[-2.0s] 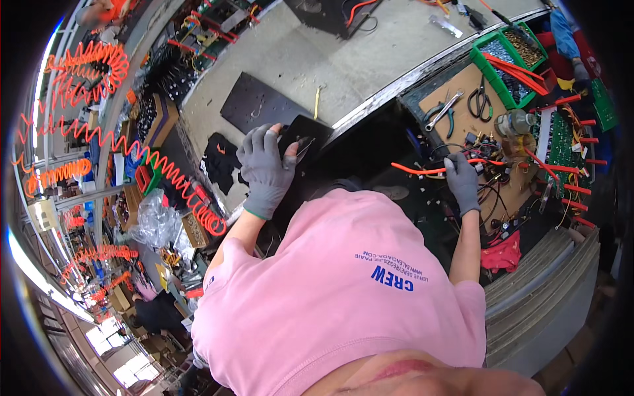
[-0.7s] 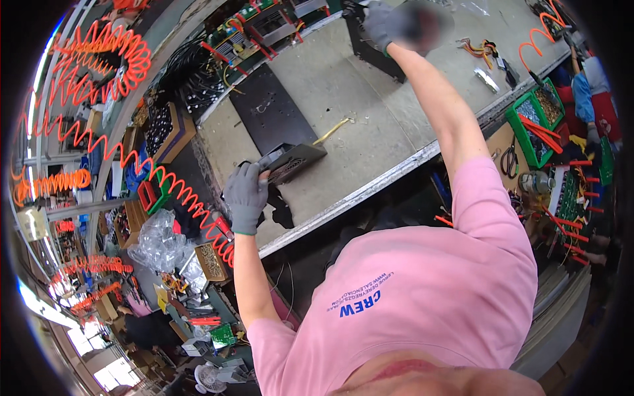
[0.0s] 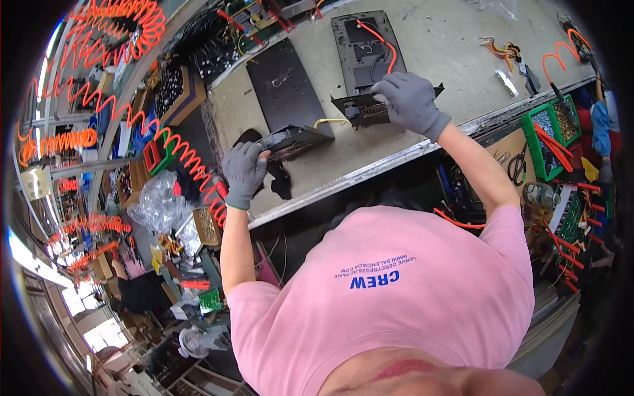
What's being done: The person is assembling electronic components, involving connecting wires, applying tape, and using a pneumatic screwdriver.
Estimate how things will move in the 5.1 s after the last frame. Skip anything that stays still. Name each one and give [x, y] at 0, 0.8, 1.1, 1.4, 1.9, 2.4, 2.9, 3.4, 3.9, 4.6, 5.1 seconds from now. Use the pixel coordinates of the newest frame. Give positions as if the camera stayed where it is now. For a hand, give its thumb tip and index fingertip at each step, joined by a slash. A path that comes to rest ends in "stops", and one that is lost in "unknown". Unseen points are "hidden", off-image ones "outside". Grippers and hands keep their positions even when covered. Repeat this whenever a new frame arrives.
black metal fan chassis with yellow wire: [290, 119] [278, 132] stops
black metal fan chassis with grey base: [371, 81] [347, 121] [348, 115] stops
solenoid valve with orange hose: [388, 48] [355, 87] [348, 76] stops
left hand: [267, 151]/[258, 151] [218, 176]/[225, 171] [282, 166]/[274, 146] [315, 161]/[313, 150] [319, 155]/[310, 151] [313, 153]/[305, 147] [317, 165]/[327, 148] [206, 212]/[195, 209] [218, 258]/[222, 255] [249, 218]/[248, 214] [250, 247]/[249, 244]
right hand: [384, 94]/[378, 90] [355, 151]/[344, 142] [426, 137]/[430, 125] [396, 191]/[401, 185] [383, 222]/[386, 216] [387, 255]/[391, 249] [397, 238]/[399, 233] [414, 191]/[412, 191] [391, 197]/[389, 195] [441, 254]/[441, 250] [485, 168]/[485, 167]

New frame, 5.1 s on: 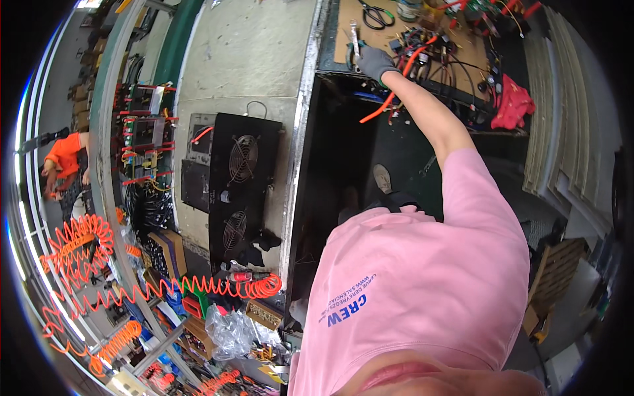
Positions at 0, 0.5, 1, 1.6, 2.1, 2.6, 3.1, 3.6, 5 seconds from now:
black metal fan chassis with grey base: [233, 153] [233, 153] [233, 153] [233, 153] [243, 149] [246, 147] [239, 150] [239, 150] [264, 140]
solenoid valve with orange hose: [203, 135] [203, 135] [203, 135] [203, 135] [203, 135] [203, 135] [203, 135] [203, 135] [222, 127]
teal-handled pliers: [352, 49] [352, 47] [357, 39] [313, 122] [296, 151] [303, 147] [351, 50] [361, 48] [361, 48]
L-shaped metal socket wrench: [355, 40] [355, 40] [355, 40] [355, 40] [355, 40] [355, 40] [355, 40] [371, 21] [301, 130]
left hand: [299, 300]/[298, 298] [317, 296]/[318, 295] [318, 285]/[320, 284] [210, 204]/[207, 197] [226, 142]/[213, 132] [225, 144]/[215, 131] [215, 151]/[207, 136] [218, 154]/[209, 152] [249, 120]/[251, 111]
right hand: [354, 50]/[357, 50] [356, 46]/[366, 48] [346, 60]/[359, 35] [322, 120]/[312, 119] [293, 156]/[297, 157] [297, 154]/[304, 155] [345, 65]/[365, 50] [377, 42]/[383, 38] [302, 143]/[304, 147]

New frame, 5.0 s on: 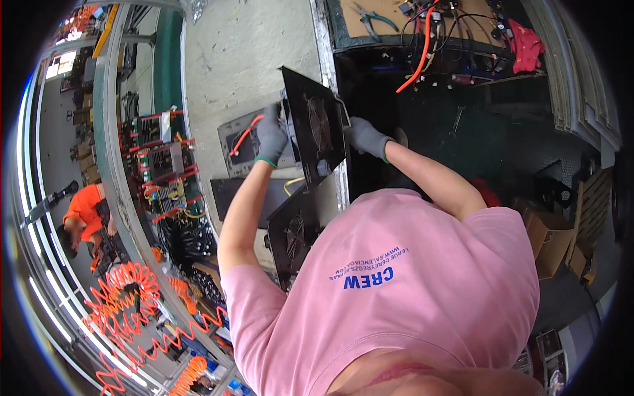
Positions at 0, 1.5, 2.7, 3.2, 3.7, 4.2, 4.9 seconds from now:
black metal fan chassis with grey base: [302, 131] [307, 141] [308, 158] [301, 146] [300, 135] [299, 143] [294, 140]
solenoid valve with orange hose: [250, 129] [267, 119] [263, 129] [262, 124] [262, 123] [260, 127] [257, 131]
L-shaped metal socket wrench: [344, 111] [344, 105] [347, 107] [378, 109] [377, 22] [358, 3] [352, 11]
left hand: [279, 114]/[278, 105] [323, 130]/[322, 127] [324, 142]/[322, 139] [320, 134]/[319, 131] [317, 127]/[315, 124] [316, 131]/[314, 127] [314, 133]/[313, 129]
right hand: [341, 127]/[343, 130] [339, 144]/[346, 140] [355, 122]/[356, 117] [370, 134]/[371, 130] [379, 57]/[382, 33] [360, 34]/[360, 24] [326, 103]/[328, 104]

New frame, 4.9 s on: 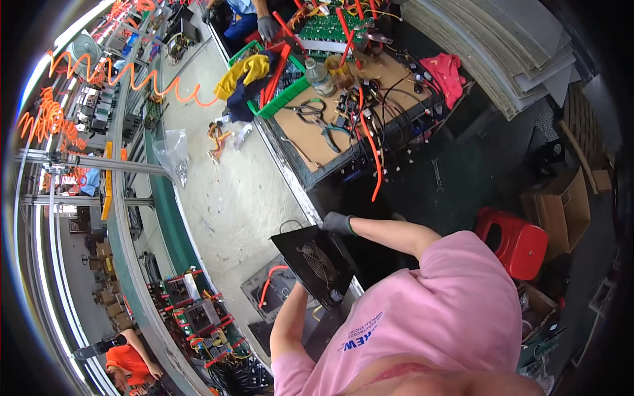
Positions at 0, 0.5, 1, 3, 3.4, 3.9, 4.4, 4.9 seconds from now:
black metal fan chassis with grey base: [307, 269] [307, 261] [307, 264] [317, 259] stops
solenoid valve with orange hose: [272, 270] [273, 265] [273, 266] [262, 245] [239, 260] [254, 269] [266, 283] [272, 280]
left hand: [321, 257]/[319, 253] [320, 253]/[319, 250] [322, 256]/[320, 252] [266, 253]/[260, 248] [241, 267]/[232, 256] [258, 280]/[248, 264] [272, 290]/[258, 272] [280, 289]/[264, 270]
right hand: [319, 229]/[322, 229] [319, 222]/[323, 222] [324, 227]/[328, 226] [327, 203]/[325, 198] [268, 237]/[260, 229] [274, 264]/[263, 254] [289, 279]/[275, 272] [293, 279]/[280, 263]

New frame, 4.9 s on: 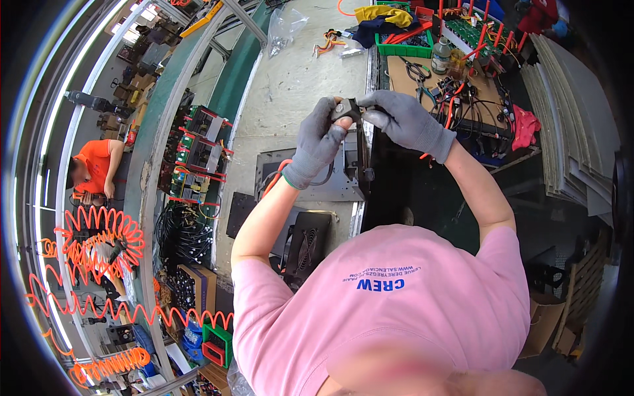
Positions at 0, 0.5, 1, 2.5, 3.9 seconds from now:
solenoid valve with orange hose: [347, 111] [355, 111] [364, 109] [382, 118] [448, 101]
left hand: [349, 120]/[342, 105] [357, 117]/[356, 106] [366, 121]/[369, 111] [378, 122]/[378, 124] [451, 106]/[450, 103]
right hand: [367, 117]/[365, 102] [375, 114]/[374, 105] [385, 109]/[385, 103] [418, 103]/[398, 106] [453, 138]/[435, 126]

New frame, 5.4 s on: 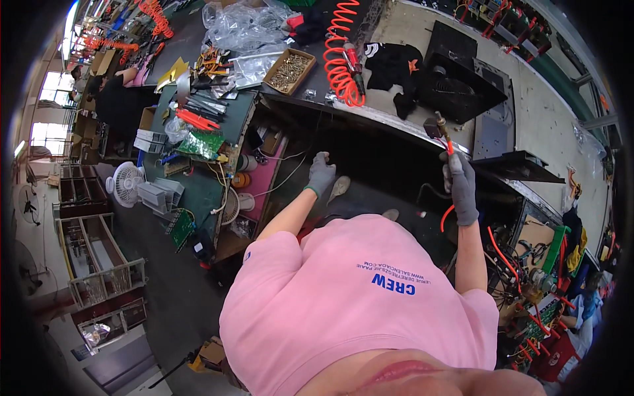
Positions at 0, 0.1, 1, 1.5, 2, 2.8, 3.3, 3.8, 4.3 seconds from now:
solenoid valve with orange hose: [442, 134] [435, 131] [416, 116] [391, 53] [385, 56] [377, 57] [375, 73] [393, 60] [382, 70]
red, grey and black rag: [307, 25] [307, 25] [306, 9] outside outside [333, 2] [342, 16] [332, 13] [346, 9]
left hand: [332, 157]/[328, 159] [330, 150]/[327, 152] [297, 25]/[299, 26] [345, 35]/[348, 32] [375, 49]/[375, 33] [341, 24]/[355, 22] [369, 46]/[373, 41] [358, 45]/[371, 36] [366, 45]/[368, 36]
right hand: [453, 155]/[442, 156] [446, 150]/[435, 153] [416, 130]/[411, 130] [394, 68]/[384, 73] [385, 66]/[375, 70] [384, 77]/[377, 79] [374, 83]/[377, 77] [393, 77]/[386, 75] [379, 76]/[379, 68]

